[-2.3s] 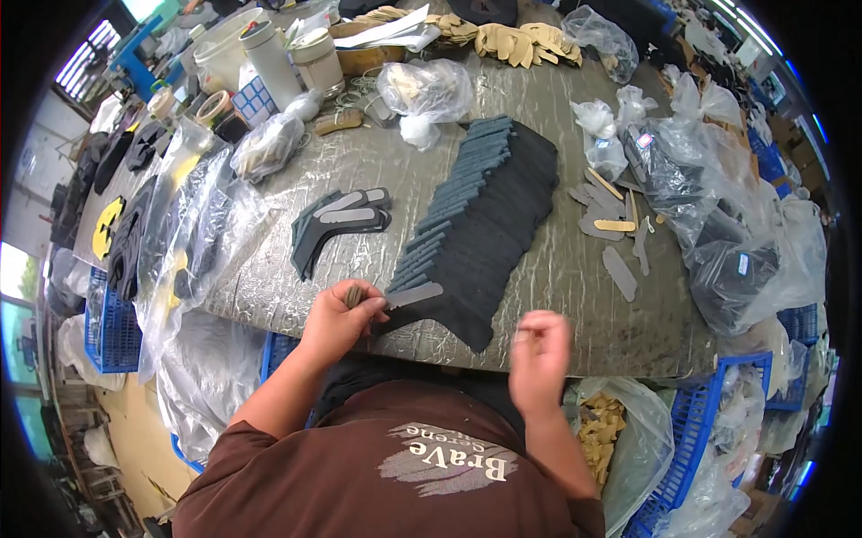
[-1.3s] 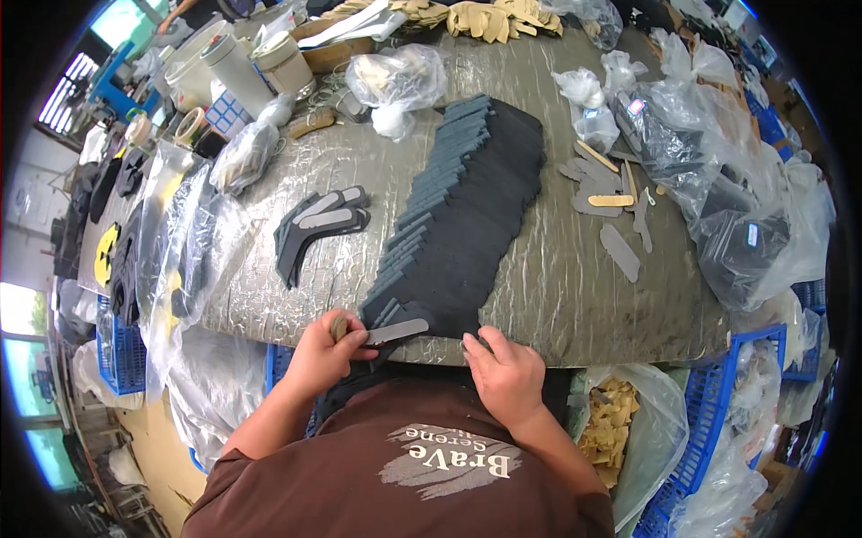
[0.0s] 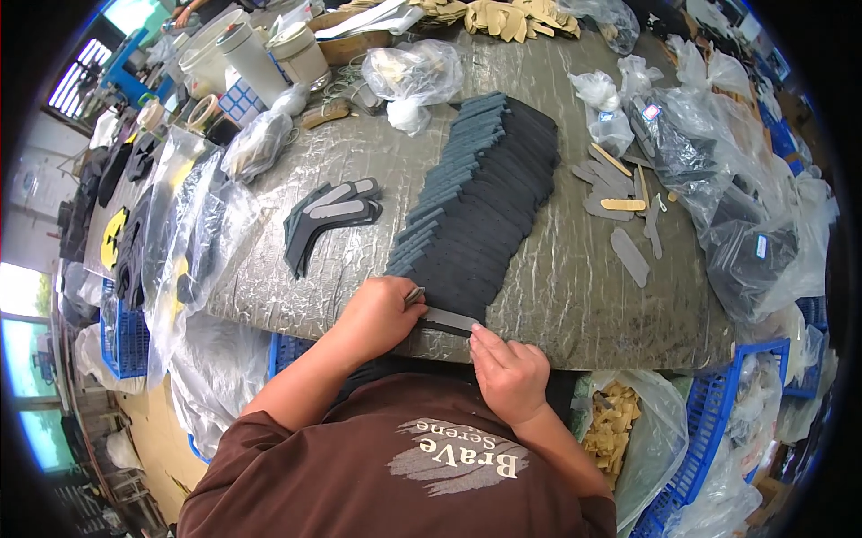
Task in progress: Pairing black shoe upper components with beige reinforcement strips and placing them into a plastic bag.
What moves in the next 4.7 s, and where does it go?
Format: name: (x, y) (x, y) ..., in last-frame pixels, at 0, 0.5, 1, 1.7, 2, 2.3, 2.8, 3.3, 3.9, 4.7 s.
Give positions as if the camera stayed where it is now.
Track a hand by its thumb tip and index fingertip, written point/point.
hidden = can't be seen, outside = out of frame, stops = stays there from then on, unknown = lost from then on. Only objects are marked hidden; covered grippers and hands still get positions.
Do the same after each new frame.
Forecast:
black shoe upper piece: (428, 327) (362, 267) (311, 231) (311, 231) (311, 231) (311, 231) (311, 231) (311, 231) (311, 231) hidden
grey reinforcement strip: (450, 319) (388, 250) (335, 219) (335, 219) (335, 219) (335, 219) (335, 219) (335, 219) (335, 219) hidden
black shoe upper piece: hidden (375, 305) (375, 305) (375, 305) (375, 305) (375, 305) (375, 305) (375, 305) (415, 313) (315, 239)
grey reinforcement strip: hidden hidden hidden hidden hidden (455, 374) (446, 308) (448, 309) (441, 307) (339, 226)
left hand: (419, 308)/(413, 301) (352, 258)/(344, 254) (466, 376)/(457, 282) (478, 382)/(466, 289) (465, 340)/(477, 311) (453, 344)/(458, 332) (412, 302)/(407, 305) (417, 303)/(410, 306) (401, 296)/(395, 290) (475, 382)/(468, 286)
right hand: (477, 354)/(476, 345) (477, 344)/(480, 327) (449, 333)/(450, 331) (457, 346)/(457, 348) (463, 344)/(460, 340) (472, 344)/(464, 344) (473, 347)/(476, 337) (470, 346)/(469, 331) (472, 347)/(473, 331) (456, 340)/(455, 339)

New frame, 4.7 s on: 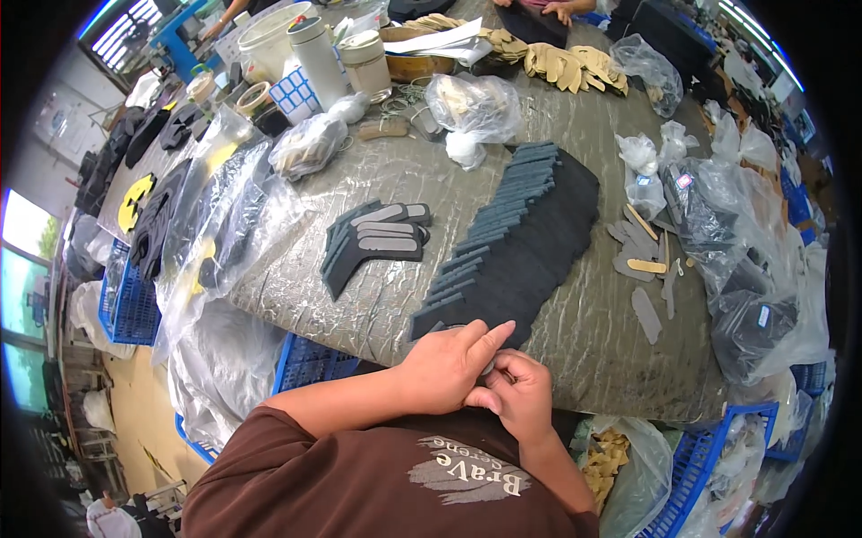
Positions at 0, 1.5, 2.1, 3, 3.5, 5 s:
grey reinforcement strip: hidden (478, 343) (477, 340) (388, 243) stops
left hand: (497, 413)/(504, 324) (454, 330)/(447, 331) (454, 333)/(446, 332) (451, 348)/(443, 283) (492, 416)/(502, 336) (466, 312)/(456, 308)
right hand: (482, 372)/(481, 371) (495, 377)/(499, 366) (496, 376)/(497, 365) (484, 361)/(483, 357) (477, 376)/(474, 373) (503, 373)/(502, 359)

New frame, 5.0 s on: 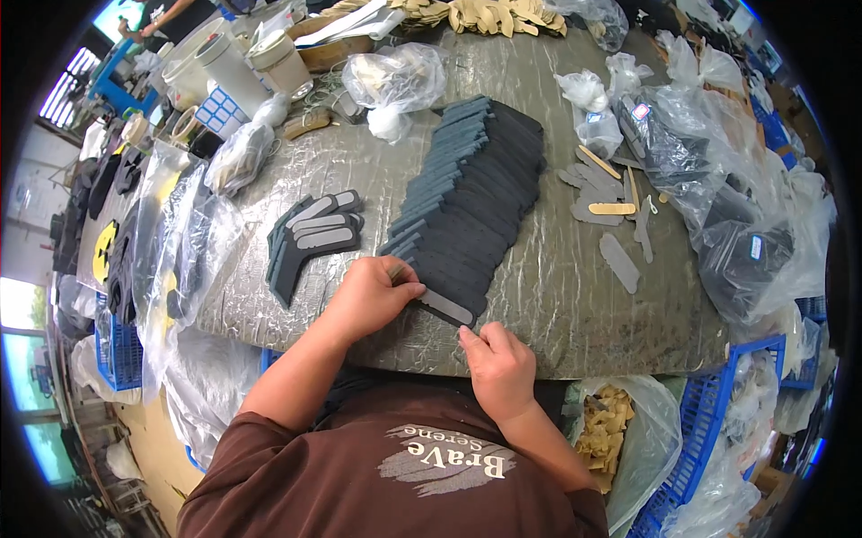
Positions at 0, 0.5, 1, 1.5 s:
black shoe upper piece: (423, 303) (423, 303) (302, 250) (297, 257)
grey reinforcement strip: (446, 307) (445, 305) (326, 238) (320, 242)
black shoe upper piece: hidden hidden (415, 276) (394, 311)
left hand: (417, 292)/(408, 289) (416, 290)/(408, 286) (306, 250)/(291, 247) (469, 387)/(456, 293)
right hand: (469, 349)/(465, 334) (467, 345)/(465, 333) (455, 316)/(456, 287) (439, 354)/(441, 352)

